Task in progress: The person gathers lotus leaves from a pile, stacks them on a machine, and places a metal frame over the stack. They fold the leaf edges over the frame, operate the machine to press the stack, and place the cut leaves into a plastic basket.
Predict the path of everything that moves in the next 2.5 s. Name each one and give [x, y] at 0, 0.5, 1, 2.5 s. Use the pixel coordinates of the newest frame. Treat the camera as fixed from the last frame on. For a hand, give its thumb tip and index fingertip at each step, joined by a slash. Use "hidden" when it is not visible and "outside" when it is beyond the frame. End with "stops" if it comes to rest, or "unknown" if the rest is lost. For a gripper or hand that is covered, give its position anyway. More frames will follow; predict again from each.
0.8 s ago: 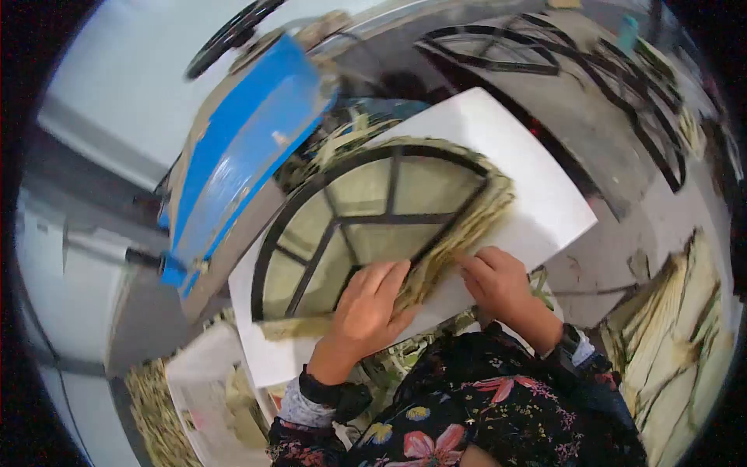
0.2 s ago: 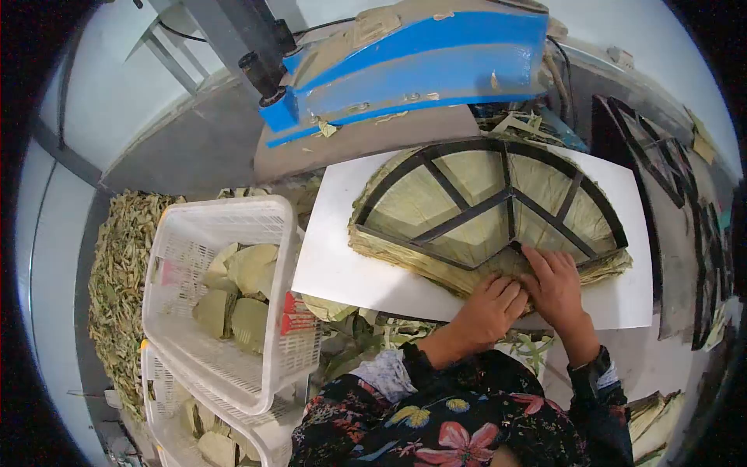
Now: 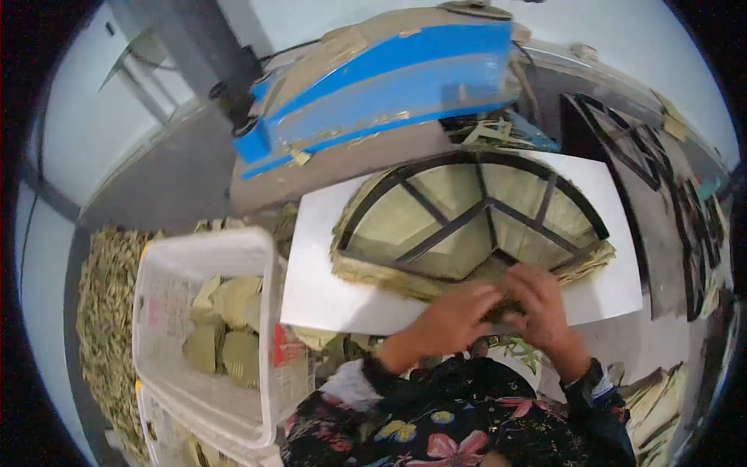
blue swing arm of the cutting press: [376, 88] [376, 88] [379, 94] [444, 171]
left hand: [478, 315]/[487, 288] [231, 114]/[200, 105] [245, 93]/[243, 93] [257, 162]/[273, 152]
right hand: [507, 307]/[513, 274] [496, 321]/[492, 294] [499, 323]/[493, 301] [562, 241]/[548, 266]

